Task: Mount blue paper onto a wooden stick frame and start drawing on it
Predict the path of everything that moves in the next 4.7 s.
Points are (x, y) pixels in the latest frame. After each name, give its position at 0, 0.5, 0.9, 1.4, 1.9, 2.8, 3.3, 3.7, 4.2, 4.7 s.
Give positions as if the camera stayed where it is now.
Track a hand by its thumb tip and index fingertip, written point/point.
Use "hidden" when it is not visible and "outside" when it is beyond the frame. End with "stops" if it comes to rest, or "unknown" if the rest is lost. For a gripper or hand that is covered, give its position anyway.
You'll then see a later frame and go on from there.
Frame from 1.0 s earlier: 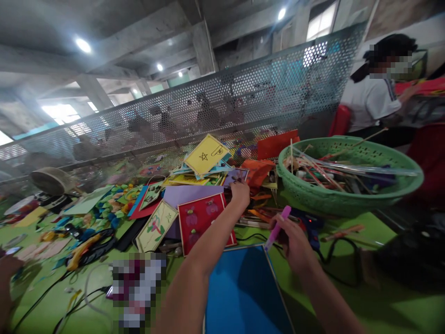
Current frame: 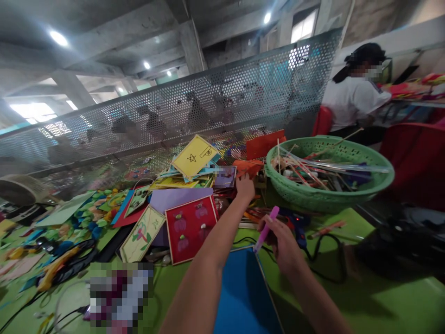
yellow framed card with dark flowers: hidden (254, 174) (254, 174) hidden hidden (263, 194) (240, 171) (185, 145) (194, 176) (204, 183)
orange paper fan with sticks: (248, 168) (239, 159) (240, 160) (242, 167) (249, 171) stops
left hand: (257, 188)/(254, 178) (238, 171)/(240, 168) (240, 178)/(243, 168) (247, 179)/(253, 177) (240, 175)/(238, 172) (250, 198)/(255, 194) (228, 157)/(235, 155) (181, 155)/(191, 149) (191, 192)/(199, 188) (195, 194)/(201, 192)
right hand: (263, 216)/(262, 231) (264, 215)/(261, 233) (263, 215)/(261, 232) (264, 214)/(261, 231) (264, 213)/(263, 230) (266, 214)/(263, 227) (269, 217)/(268, 223) stops

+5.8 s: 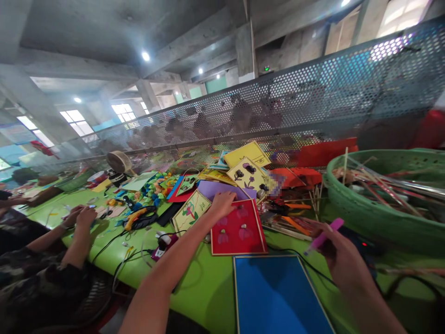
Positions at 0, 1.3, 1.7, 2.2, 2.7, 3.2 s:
red framed card with purple fruit: (237, 227) hidden (300, 188) stops
lavender paper sheet: (216, 190) (216, 190) (216, 190) (216, 190) (216, 190) (228, 207)
right hand: (319, 224)/(315, 235) (321, 224)/(313, 230) (322, 225)/(314, 230) (312, 227)/(310, 227) (308, 229)/(307, 228) (309, 228)/(307, 229)

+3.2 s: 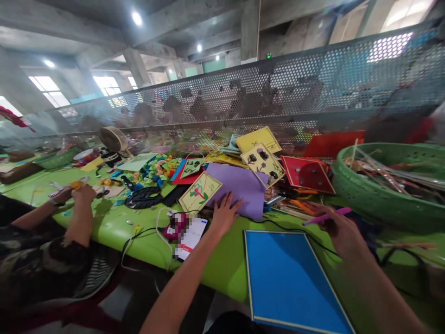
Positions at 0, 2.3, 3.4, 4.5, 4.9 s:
pink marker pen: (327, 216) (368, 250) (291, 251) (297, 257) (319, 269)
blue paper in stick frame: (291, 276) (291, 276) (291, 276) (288, 275) (279, 269)
left hand: (234, 214)/(242, 199) (257, 255)/(254, 262) (259, 285)/(261, 284) (278, 302)/(281, 300) (264, 292)/(267, 288)
right hand: (321, 208)/(316, 209) (350, 237)/(341, 240) (277, 244)/(280, 246) (278, 249)/(286, 255) (298, 257)/(294, 253)

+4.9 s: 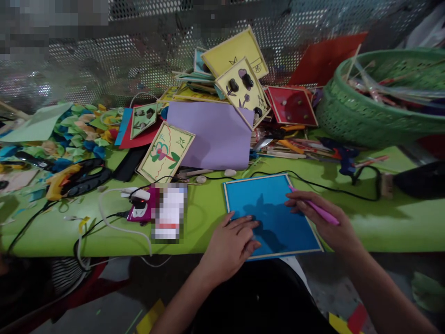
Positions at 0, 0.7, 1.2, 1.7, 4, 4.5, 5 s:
pink marker pen: (316, 209) (272, 169) (278, 169) (257, 160) (288, 153) (290, 152) (291, 150)
yellow framed card with pink and green flower: (165, 155) (165, 155) (165, 155) (165, 155) (117, 98) (120, 101) (142, 122)
left hand: (260, 242)/(260, 235) (261, 240)/(264, 228) (228, 189)/(229, 185) (221, 169)/(222, 178) (111, 91)/(99, 89) (117, 94)/(105, 91) (141, 79)/(132, 70)
right hand: (296, 203)/(287, 197) (263, 174)/(256, 163) (268, 174)/(264, 163) (251, 170)/(243, 157) (273, 165)/(278, 140) (278, 158)/(275, 145) (278, 156)/(276, 141)

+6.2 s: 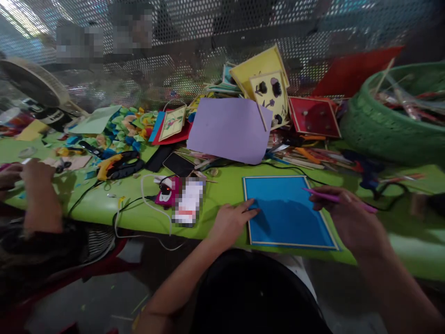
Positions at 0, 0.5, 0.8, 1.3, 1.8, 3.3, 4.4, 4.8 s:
pink marker pen: (339, 199) (311, 193) (290, 196) (288, 197) (287, 198) (285, 196) (289, 198) (288, 199)
left hand: (241, 215)/(258, 211) (245, 224)/(260, 220) stops
right hand: (337, 190)/(319, 191) (304, 187)/(293, 187) (275, 193)/(276, 195) (272, 192)/(279, 197) (271, 193)/(278, 198) (270, 191)/(277, 196) (273, 192)/(281, 198) (272, 194)/(279, 199)

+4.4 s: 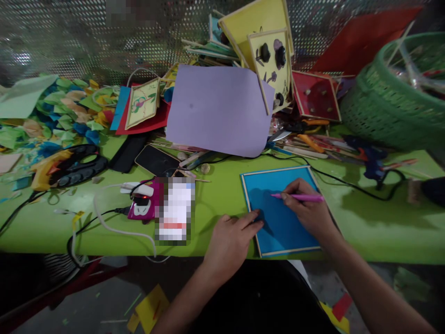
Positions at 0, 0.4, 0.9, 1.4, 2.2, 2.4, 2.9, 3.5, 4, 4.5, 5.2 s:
pink marker pen: (298, 198) (296, 198) (293, 197) (292, 195) (297, 196) (297, 197) (294, 198) (291, 196) (296, 196) (294, 197) (347, 205)
left hand: (246, 229)/(262, 224) (247, 228)/(263, 224) (246, 229)/(262, 224) (246, 229)/(263, 224) (245, 229)/(263, 224) (246, 228)/(263, 224) (246, 229)/(263, 224) (246, 228)/(263, 224) (245, 229)/(263, 224) (243, 228)/(263, 223) (232, 211)/(236, 206)
right hand: (279, 191)/(286, 197) (277, 193)/(284, 198) (274, 192)/(280, 198) (275, 190)/(279, 196) (279, 190)/(285, 195) (280, 190)/(285, 196) (276, 193)/(282, 199) (276, 190)/(279, 195) (279, 190)/(284, 195) (276, 191)/(282, 199) (349, 199)/(325, 197)

